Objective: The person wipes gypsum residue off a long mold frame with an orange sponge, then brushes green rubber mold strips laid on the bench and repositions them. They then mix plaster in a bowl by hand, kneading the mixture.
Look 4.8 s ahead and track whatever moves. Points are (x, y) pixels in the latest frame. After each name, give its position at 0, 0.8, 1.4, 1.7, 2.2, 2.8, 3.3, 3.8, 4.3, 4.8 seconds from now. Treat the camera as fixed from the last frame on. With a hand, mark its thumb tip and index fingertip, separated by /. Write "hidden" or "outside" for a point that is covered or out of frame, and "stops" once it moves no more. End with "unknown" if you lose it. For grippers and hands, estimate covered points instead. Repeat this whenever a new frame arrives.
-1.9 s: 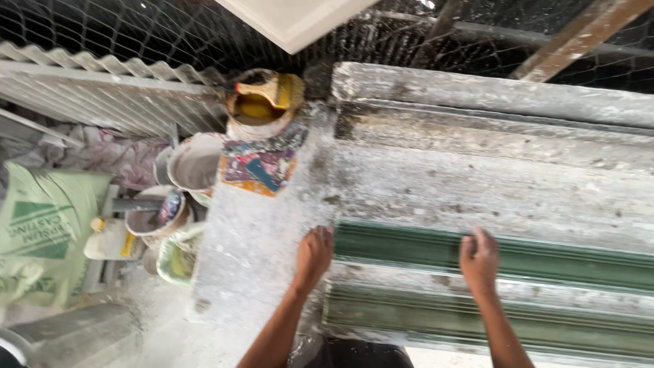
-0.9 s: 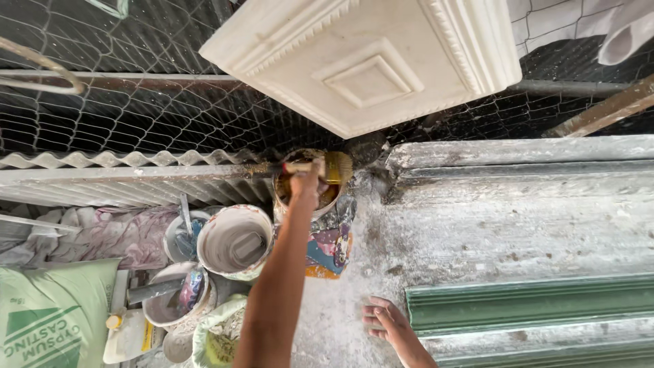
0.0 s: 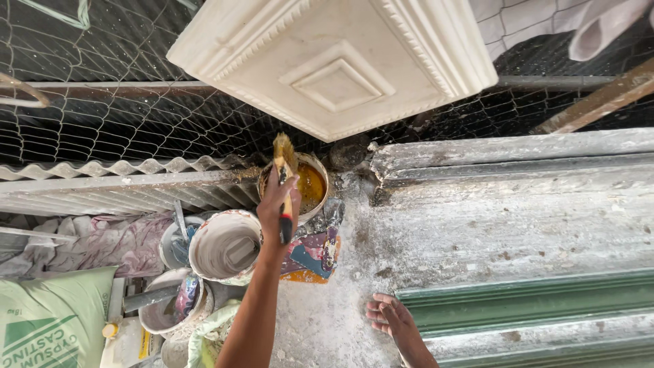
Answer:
wide paintbrush with wooden handle: (285, 182) (281, 200) outside outside outside outside outside outside outside outside
left hand: (295, 180)/(292, 168) (277, 202)/(272, 185) outside outside outside outside outside outside outside outside
right hand: (385, 304)/(374, 298) (440, 320)/(427, 306) outside outside outside outside outside outside outside outside

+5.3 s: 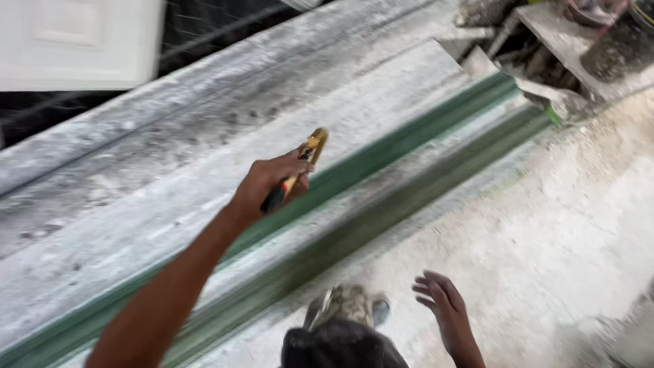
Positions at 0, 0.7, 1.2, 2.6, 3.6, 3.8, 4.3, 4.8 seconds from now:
wide paintbrush with wooden handle: (299, 167) outside outside outside outside (194, 354) (323, 270) (410, 226)
left hand: (311, 179)/(315, 163) outside outside outside outside (185, 366)/(187, 350) (319, 282)/(309, 269) (410, 235)/(400, 224)
right hand: (436, 289)/(426, 279) outside outside outside outside outside (291, 360)/(298, 344) (396, 281)/(400, 271)

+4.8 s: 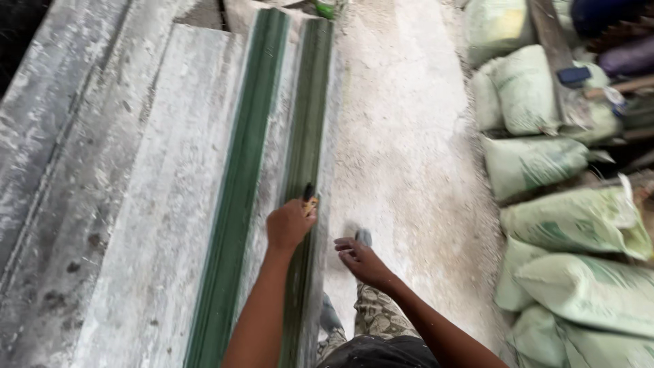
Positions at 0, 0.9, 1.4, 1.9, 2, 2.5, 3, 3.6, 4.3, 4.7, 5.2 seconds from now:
wide paintbrush with wooden handle: (309, 202) (326, 55) (295, 34) (283, 144) (278, 173) outside outside outside outside outside outside
left hand: (315, 209)/(300, 208) (330, 58)/(325, 48) (307, 35)/(300, 37) (288, 143)/(275, 133) (283, 174)/(267, 164) outside outside outside outside outside outside
right hand: (340, 253)/(336, 241) (337, 95)/(336, 93) (333, 93)/(332, 92) (341, 73)/(345, 72) (344, 57)/(351, 55) (262, 237)/(260, 231) outside outside outside outside outside

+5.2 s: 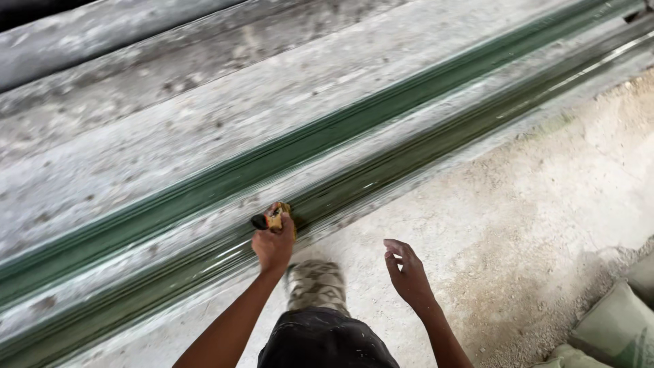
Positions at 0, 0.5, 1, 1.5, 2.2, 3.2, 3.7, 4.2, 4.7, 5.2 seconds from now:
wide paintbrush with wooden handle: (275, 217) (431, 147) (540, 96) (644, 49) (560, 39) (304, 139) (168, 213) (43, 277) outside (19, 268)
left hand: (286, 216)/(279, 213) (442, 145)/(433, 138) (549, 97)/(542, 86) (653, 49)/(645, 39) (562, 42)/(560, 25) (310, 141)/(295, 131) (181, 214)/(152, 203) (58, 275)/(26, 265) outside (25, 273)/(26, 270)
right hand: (387, 254)/(385, 241) (498, 204)/(492, 197) (584, 138)/(575, 137) (613, 107)/(592, 103) outside/(639, 29) (365, 105)/(356, 107) (214, 201)/(210, 201) (135, 242)/(135, 238) (150, 244)/(153, 240) (246, 247)/(244, 244)

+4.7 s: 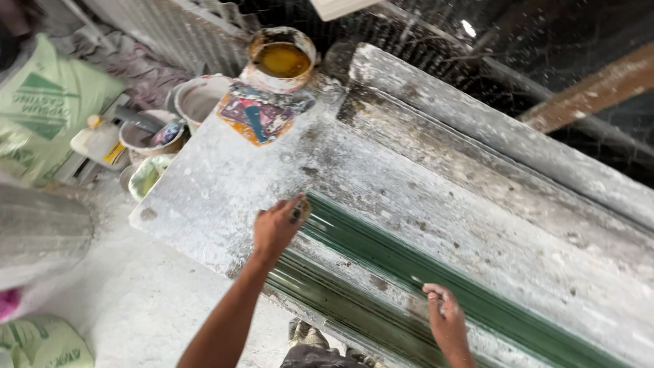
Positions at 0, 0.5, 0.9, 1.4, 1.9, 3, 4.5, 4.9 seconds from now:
wide paintbrush with wooden handle: (298, 211) (367, 218) (486, 279) outside outside outside outside (590, 364)
left hand: (308, 214)/(304, 194) (359, 227)/(352, 220) (459, 276)/(447, 268) (614, 361)/(609, 349) outside outside outside (549, 335)/(543, 319)
right hand: (431, 295)/(428, 288) outside/(473, 363) outside outside outside outside outside outside

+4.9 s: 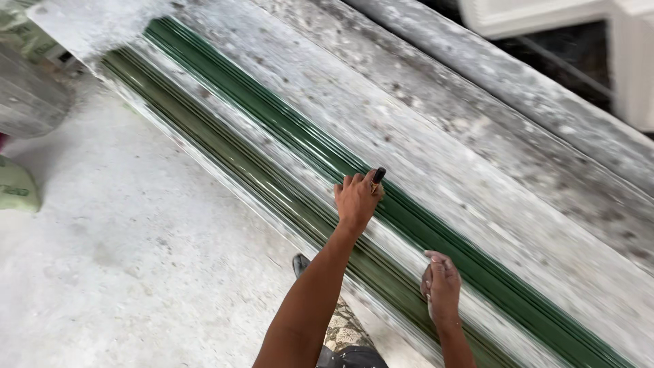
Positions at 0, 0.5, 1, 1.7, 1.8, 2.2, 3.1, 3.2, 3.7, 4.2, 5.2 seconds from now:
wide paintbrush with wooden handle: (375, 182) (247, 83) (162, 12) outside outside outside stops
white plaster-coated mixing bucket: hidden hidden outside outside outside outside outside outside (127, 23) outside outside
small plaster-coated block: hidden hidden hidden (165, 7) (165, 7) (165, 7) outside outside (134, 32) outside (126, 7)
left hand: (377, 188)/(375, 173) (257, 95)/(256, 84) (176, 31)/(175, 16) outside outside outside outside outside (86, 19)/(104, 24) outside outside/(150, 9)
right hand: (437, 259)/(425, 256) (324, 158)/(320, 160) (260, 123)/(262, 124) (178, 39)/(185, 38) (161, 26)/(169, 20) (160, 35)/(175, 23) outside outside (123, 47)/(157, 39) outside outside/(142, 4)

